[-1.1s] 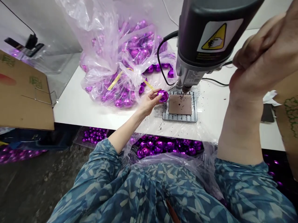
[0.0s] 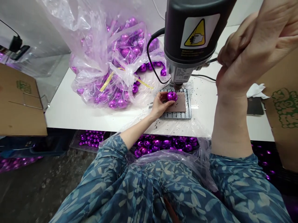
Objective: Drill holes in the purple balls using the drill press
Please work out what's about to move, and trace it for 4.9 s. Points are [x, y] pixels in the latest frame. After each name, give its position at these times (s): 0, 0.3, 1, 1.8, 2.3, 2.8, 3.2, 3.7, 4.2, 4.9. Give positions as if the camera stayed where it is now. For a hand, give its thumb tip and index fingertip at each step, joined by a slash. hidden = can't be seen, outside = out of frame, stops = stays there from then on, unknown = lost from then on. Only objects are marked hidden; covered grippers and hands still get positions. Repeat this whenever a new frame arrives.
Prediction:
drill press feed lever: [213, 60] [213, 60] [214, 58] [210, 69] [209, 72] [213, 64] [216, 57] [215, 56] [214, 58] [214, 60]
shiny purple ball: [172, 97] [170, 96] [175, 99] [175, 100] [175, 99] [163, 128] hidden hidden hidden hidden
shiny purple ball: hidden hidden hidden hidden hidden hidden hidden [149, 68] [163, 97] [175, 99]
left hand: [175, 101]/[167, 94] [172, 98]/[165, 93] [177, 105]/[174, 95] [177, 105]/[174, 95] [177, 105]/[173, 94] [166, 135]/[166, 127] [149, 86]/[154, 86] [155, 65]/[155, 64] [162, 97]/[162, 92] [178, 105]/[174, 94]
right hand: outside/[240, 39] outside/[244, 38] outside/[245, 30] [238, 70]/[225, 89] [226, 78]/[218, 92] unknown

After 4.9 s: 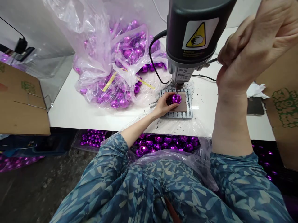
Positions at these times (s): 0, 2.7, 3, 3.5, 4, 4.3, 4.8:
drill press feed lever: [214, 60] hidden [213, 60] [213, 61] [213, 61] [213, 61] [211, 67]
shiny purple ball: hidden [152, 75] [159, 99] [172, 96] [175, 98] stops
left hand: [178, 104]/[175, 94] [154, 73]/[151, 73] [159, 98]/[158, 95] [174, 100]/[170, 92] [178, 103]/[174, 94] stops

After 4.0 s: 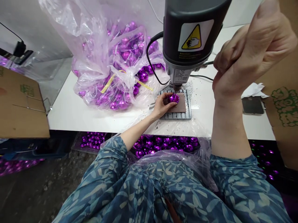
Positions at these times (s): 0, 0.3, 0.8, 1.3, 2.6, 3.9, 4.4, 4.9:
drill press feed lever: [210, 63] [209, 63] [208, 68] [207, 71] hidden hidden [210, 62] [211, 57]
shiny purple ball: hidden hidden hidden hidden [148, 73] [171, 96] [169, 97] [172, 98]
left hand: [177, 104]/[173, 95] [178, 105]/[173, 96] [178, 105]/[173, 96] [178, 105]/[173, 96] [150, 78]/[150, 73] [173, 98]/[168, 92] [171, 98]/[166, 93] [173, 100]/[168, 94]
right hand: [273, 5]/[227, 50] [280, 10]/[240, 53] [249, 52]/[232, 83] [226, 81]/[212, 91] unknown

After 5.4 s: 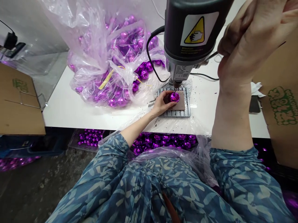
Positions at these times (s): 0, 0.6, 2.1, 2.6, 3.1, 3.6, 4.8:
drill press feed lever: [213, 55] [208, 65] hidden [213, 57] [211, 58] stops
shiny purple ball: hidden hidden [145, 68] [150, 86] [164, 92] [170, 93] [171, 95]
left hand: [177, 103]/[174, 93] [178, 103]/[173, 93] [152, 78]/[153, 75] [149, 80]/[146, 81] [166, 93]/[159, 91] [174, 95]/[165, 91] [173, 100]/[166, 93]
right hand: outside/[245, 24] [250, 54]/[233, 81] unknown

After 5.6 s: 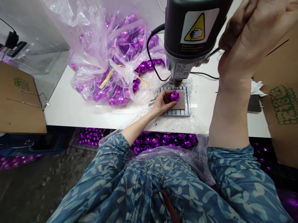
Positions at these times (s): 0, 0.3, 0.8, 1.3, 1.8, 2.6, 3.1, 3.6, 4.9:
drill press feed lever: [214, 52] [212, 56] [209, 64] [207, 68] [215, 52] [215, 51] [215, 51] [214, 53] [211, 62]
shiny purple ball: [175, 97] [175, 96] [175, 97] [175, 96] [165, 115] hidden hidden hidden hidden
shiny purple ball: hidden hidden hidden hidden hidden hidden [152, 73] [165, 94] [175, 97]
left hand: [177, 103]/[173, 93] [177, 102]/[173, 92] [177, 103]/[173, 93] [177, 103]/[173, 93] [168, 123]/[168, 115] [150, 70]/[155, 67] [153, 71]/[152, 69] [165, 95]/[163, 89] [177, 102]/[174, 92]
right hand: outside/[263, 2] outside/[238, 34] [252, 52]/[232, 80] [224, 79]/[214, 89] outside/[252, 12] outside/[260, 19] outside/[257, 24] outside/[251, 12] [259, 34]/[237, 73]

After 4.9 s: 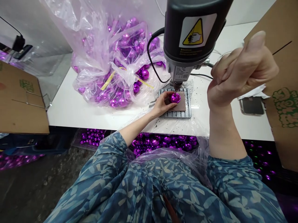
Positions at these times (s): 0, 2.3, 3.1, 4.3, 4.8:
drill press feed lever: [210, 65] [214, 55] [213, 56] [209, 66] [208, 69]
shiny purple ball: hidden [157, 91] [172, 95] [175, 98] [175, 98]
left hand: [178, 104]/[174, 94] [155, 87]/[154, 87] [174, 98]/[169, 93] [177, 104]/[174, 94] [178, 103]/[174, 94]
right hand: [257, 38]/[237, 76] outside/[253, 15] outside/[248, 19] [251, 52]/[230, 83] [228, 80]/[213, 90]

